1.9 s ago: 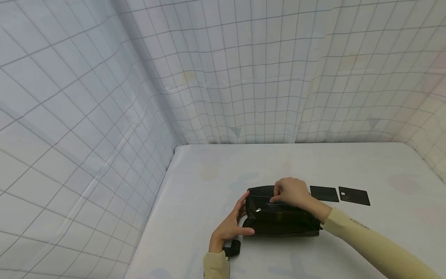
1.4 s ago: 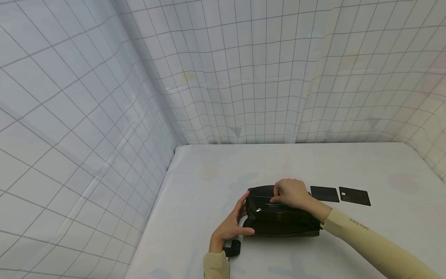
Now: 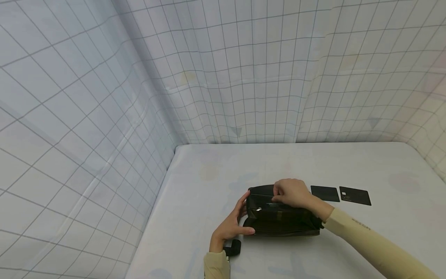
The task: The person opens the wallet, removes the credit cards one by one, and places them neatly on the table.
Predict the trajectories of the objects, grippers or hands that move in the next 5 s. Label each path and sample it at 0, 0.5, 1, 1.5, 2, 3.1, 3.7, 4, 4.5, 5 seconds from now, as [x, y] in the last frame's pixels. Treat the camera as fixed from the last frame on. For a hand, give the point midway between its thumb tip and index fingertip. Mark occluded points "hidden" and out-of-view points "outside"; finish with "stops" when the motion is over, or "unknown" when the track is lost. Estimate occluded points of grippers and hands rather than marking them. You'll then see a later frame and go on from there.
black chip card: [266, 198] [266, 196] [266, 196] [265, 195] [265, 195] [267, 193] [268, 191] [269, 189] [275, 185] [283, 182]
right hand: [268, 199] [269, 196] [268, 198] [269, 196] [269, 198] [269, 189] [270, 185] [271, 183] [277, 180] [286, 178]

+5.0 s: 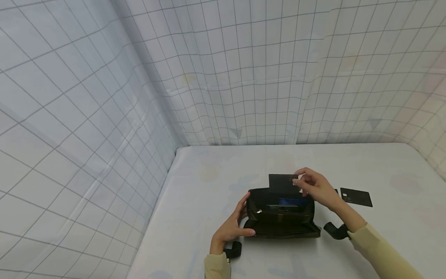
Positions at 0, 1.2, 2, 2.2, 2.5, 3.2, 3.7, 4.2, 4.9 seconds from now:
black chip card: [284, 184] [316, 184] [329, 204] [329, 209] [329, 211] stops
right hand: [287, 179] [319, 181] [330, 198] [331, 202] [331, 207] stops

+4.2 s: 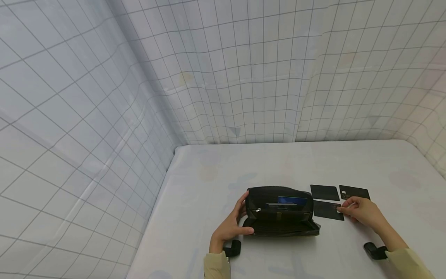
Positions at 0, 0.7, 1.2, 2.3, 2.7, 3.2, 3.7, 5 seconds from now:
right hand: [333, 208] [332, 207] [313, 195] [290, 200] [290, 201] [291, 195] [295, 196] [301, 197]

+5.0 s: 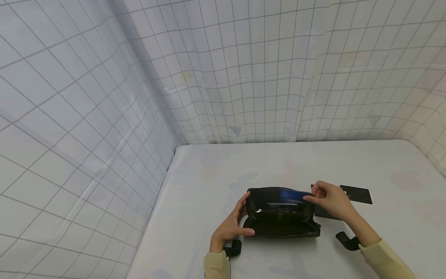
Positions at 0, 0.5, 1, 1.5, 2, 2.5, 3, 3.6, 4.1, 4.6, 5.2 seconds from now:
blue card: [295, 197] [294, 195] [295, 191] [297, 189] [299, 189] [303, 188] [311, 188] [323, 189] [331, 190] [345, 195] [353, 204]
right hand: [302, 197] [301, 195] [300, 191] [301, 187] [303, 187] [307, 186] [316, 184] [329, 185] [337, 188] [350, 195] [357, 202]

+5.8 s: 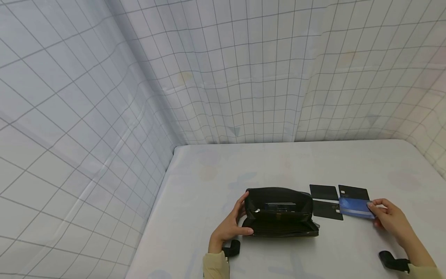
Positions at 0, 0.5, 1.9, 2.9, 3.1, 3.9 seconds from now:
black zip wallet: [279, 213] [279, 213] [280, 213] [280, 221] stops
right hand: [361, 204] [363, 205] [363, 208] [364, 208] [363, 206] [284, 204]

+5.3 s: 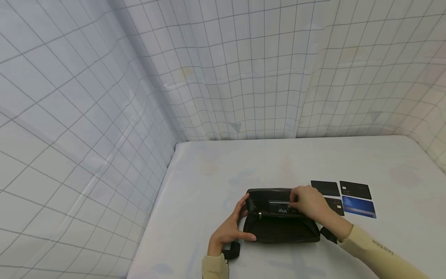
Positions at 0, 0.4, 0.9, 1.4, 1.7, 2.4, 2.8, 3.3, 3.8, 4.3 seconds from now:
black VIP card: [283, 208] [283, 209] [282, 207] [281, 205] [281, 203] [280, 198] [280, 195] [280, 194] stops
right hand: [283, 205] [283, 205] [282, 204] [282, 203] [282, 202] [283, 198] [283, 196] [282, 193] stops

